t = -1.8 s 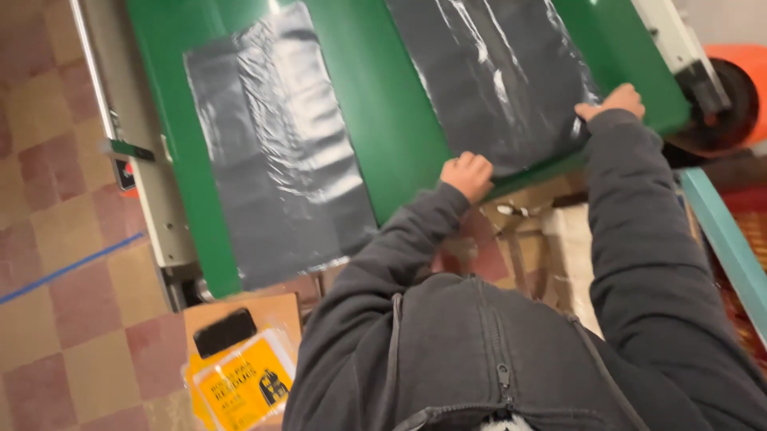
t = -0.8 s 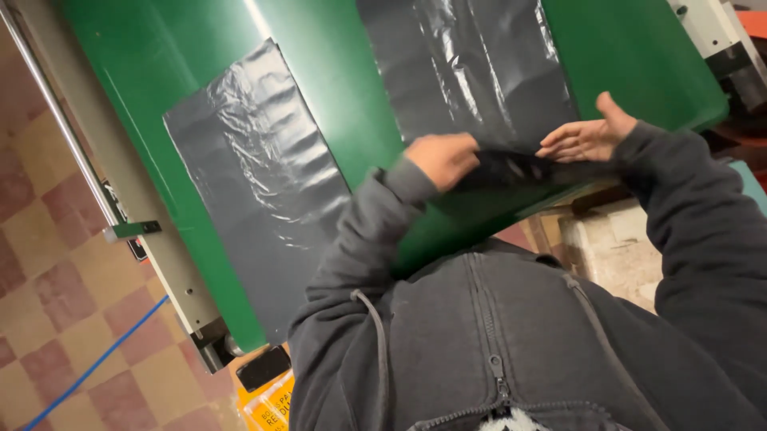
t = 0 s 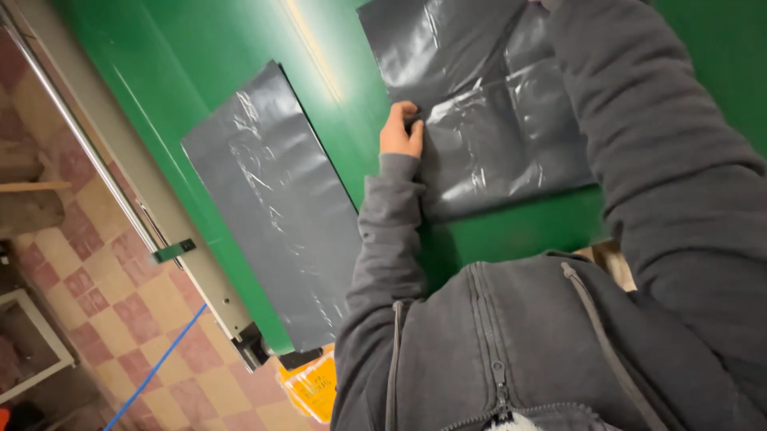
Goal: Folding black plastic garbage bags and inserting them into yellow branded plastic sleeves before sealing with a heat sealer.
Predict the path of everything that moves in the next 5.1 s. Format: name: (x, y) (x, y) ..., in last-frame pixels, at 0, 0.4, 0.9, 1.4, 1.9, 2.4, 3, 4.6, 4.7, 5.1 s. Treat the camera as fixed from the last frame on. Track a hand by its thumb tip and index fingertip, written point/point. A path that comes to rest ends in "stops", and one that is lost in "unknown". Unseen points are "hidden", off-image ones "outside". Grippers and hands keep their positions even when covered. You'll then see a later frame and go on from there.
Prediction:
stack of black garbage bags: (491, 108) (494, 100) (510, 133) (495, 144) (517, 158) (553, 150) (545, 144) stops
stack of black garbage bags: (276, 204) (276, 204) (276, 204) (276, 204) (276, 204) (276, 204) (297, 208) (355, 173) (371, 168) (361, 196)
left hand: (420, 121)/(412, 107) (411, 126)/(397, 113) (394, 134)/(384, 122) (491, 179)/(460, 132) (495, 241)/(492, 232) (490, 163)/(474, 165) (407, 330)/(363, 295) (258, 233)/(259, 230) (258, 235)/(260, 233) (270, 229)/(270, 233)

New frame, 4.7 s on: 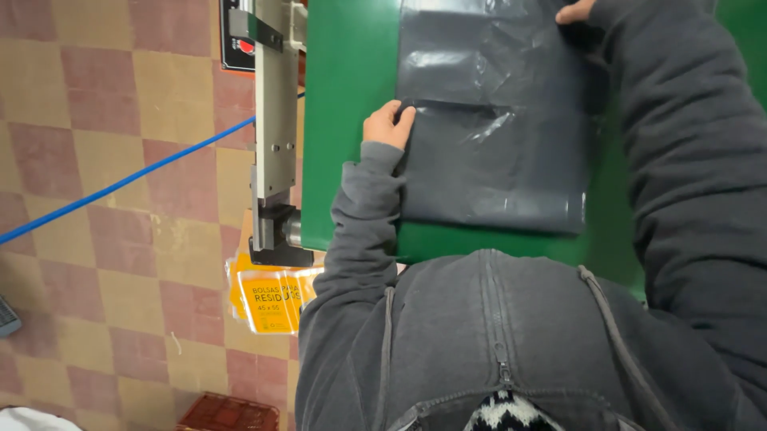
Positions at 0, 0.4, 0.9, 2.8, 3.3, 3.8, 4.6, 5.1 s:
stack of black garbage bags: (497, 117) (495, 142) (499, 176) hidden hidden hidden (609, 252) (551, 256)
yellow printed plastic sleeve: (279, 300) (279, 300) (279, 300) (279, 300) (300, 298) (294, 296) (512, 162) (507, 173)
left hand: (413, 108)/(406, 106) (418, 110)/(403, 113) (411, 172)/(399, 151) (377, 280)/(373, 275) (343, 302)/(332, 303) (337, 299)/(325, 301) (545, 205)/(537, 201) (569, 228)/(563, 204)
right hand: (558, 21)/(573, 0) (578, 97)/(585, 90) (522, 231)/(542, 200) unknown

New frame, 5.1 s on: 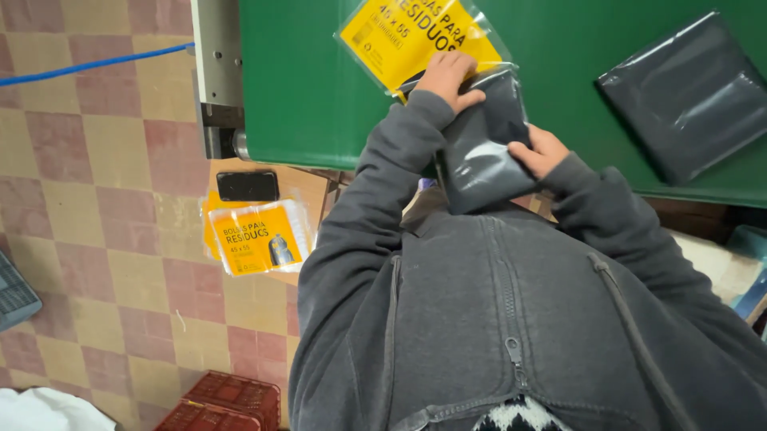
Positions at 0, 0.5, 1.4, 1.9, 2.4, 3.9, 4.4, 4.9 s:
stack of black garbage bags: (686, 98) (686, 98) hidden hidden (634, 111) (573, 148) (563, 121) (535, 168)
stack of black garbage bags: (485, 144) (463, 135) (384, 149) hidden hidden hidden hidden hidden
yellow printed plastic sleeve: (419, 42) (428, 40) (327, 141) (345, 102) (357, 74) stops
yellow printed plastic sleeve: (258, 238) (258, 238) (258, 238) (256, 232) (240, 229) (574, 0) (570, 0) (559, 72)
left hand: (482, 91)/(473, 65) (411, 103)/(397, 98) (353, 172)/(367, 189) (301, 231)/(288, 232) (247, 214)/(250, 214) (592, 97)/(596, 57) (520, 80)/(510, 56) (489, 150)/(484, 150)
right hand: (510, 142)/(508, 124) (499, 79)/(500, 74) unknown

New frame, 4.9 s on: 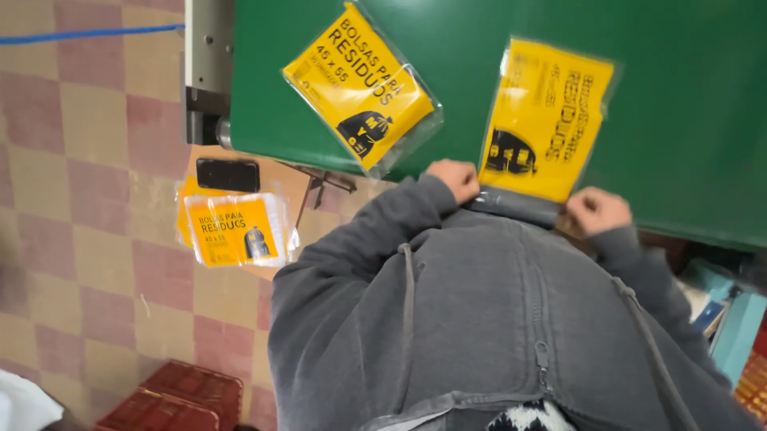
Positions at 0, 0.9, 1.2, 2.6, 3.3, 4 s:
yellow printed plastic sleeve: (362, 90) (362, 90) (362, 90) (602, 358) (582, 375) (570, 374)
yellow printed plastic sleeve: (546, 122) (332, 84) (336, 64) (694, 429) (610, 372) (635, 349)
left hand: (477, 184)/(472, 182) (340, 157)/(341, 163) (382, 90)/(361, 49) (594, 320)/(622, 309) (646, 331)/(640, 323) (690, 324)/(679, 306)
right hand: (572, 199)/(571, 208) (433, 105)/(439, 106) (432, 103)/(438, 104) (687, 423)/(709, 419) (594, 390)/(592, 389) (591, 415)/(601, 419)

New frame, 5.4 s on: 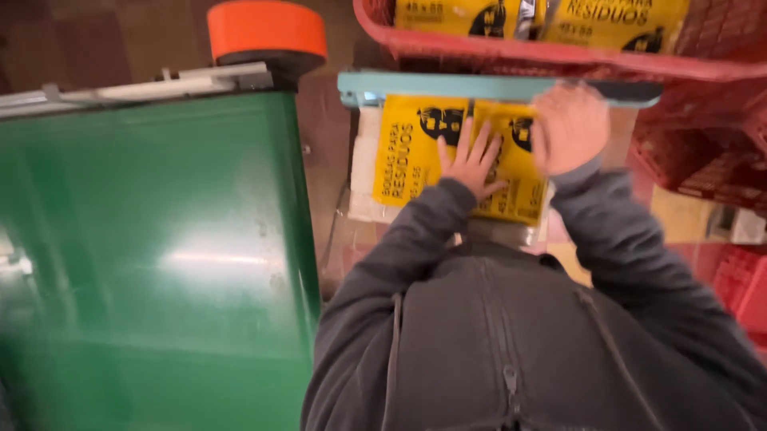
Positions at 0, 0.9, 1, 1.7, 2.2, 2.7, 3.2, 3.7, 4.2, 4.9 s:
teal heat sealer arm: (497, 89) (499, 87) (498, 85) (498, 85) (501, 79) (477, 90) (468, 91) (486, 92) (500, 95) (501, 96)
left hand: (503, 182)/(492, 132) (517, 173)/(508, 126) (509, 179)/(499, 134) (521, 183)/(518, 137) (542, 192)/(540, 139) (535, 188)/(534, 136) (533, 192)/(530, 140) (511, 244)/(522, 206) (462, 134)/(430, 108) (439, 154)/(392, 147)
right hand: (535, 124)/(537, 102) (549, 112)/(550, 107) (555, 148)/(556, 148) (554, 105)/(561, 107) (557, 88)/(561, 81) (530, 87)/(537, 78) (530, 91)/(535, 80) (532, 92)/(537, 83) (538, 95)/(542, 85) (543, 98)/(541, 85)

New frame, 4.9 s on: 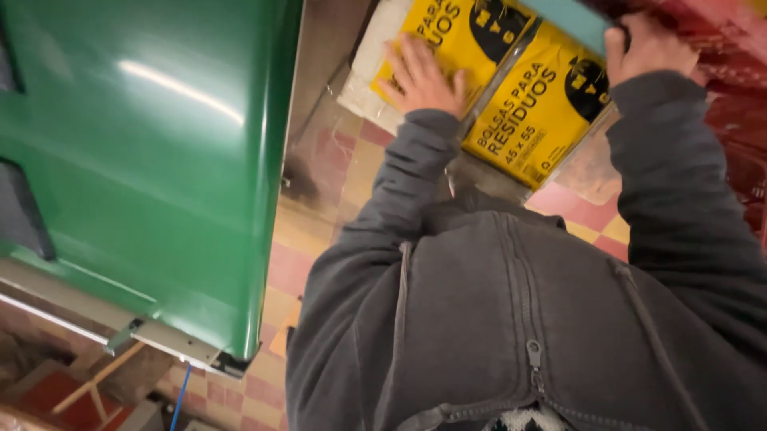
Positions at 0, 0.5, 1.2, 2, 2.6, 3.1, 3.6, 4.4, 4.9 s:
yellow printed plastic sleeve: (539, 108) (539, 108) (539, 108) (551, 108) (475, 130) outside hidden hidden hidden
yellow printed plastic sleeve: (449, 50) (443, 72) (444, 70) (469, 67) (473, 63) hidden hidden hidden hidden
teal heat sealer arm: (573, 19) (589, 41) (576, 11) outside outside outside outside outside hidden
stack of black garbage bags: (7, 60) (7, 60) (7, 60) (7, 60) (7, 60) (7, 60) (131, 131) (130, 113) (153, 105)
left hand: (465, 65)/(413, 29) (504, 43)/(465, 21) (456, 79)/(385, 52) (460, 51)/(443, 30) (447, 122)/(434, 91) (382, 143)/(323, 102) (248, 177)/(240, 166) (146, 151)/(155, 149) (150, 159)/(153, 155)

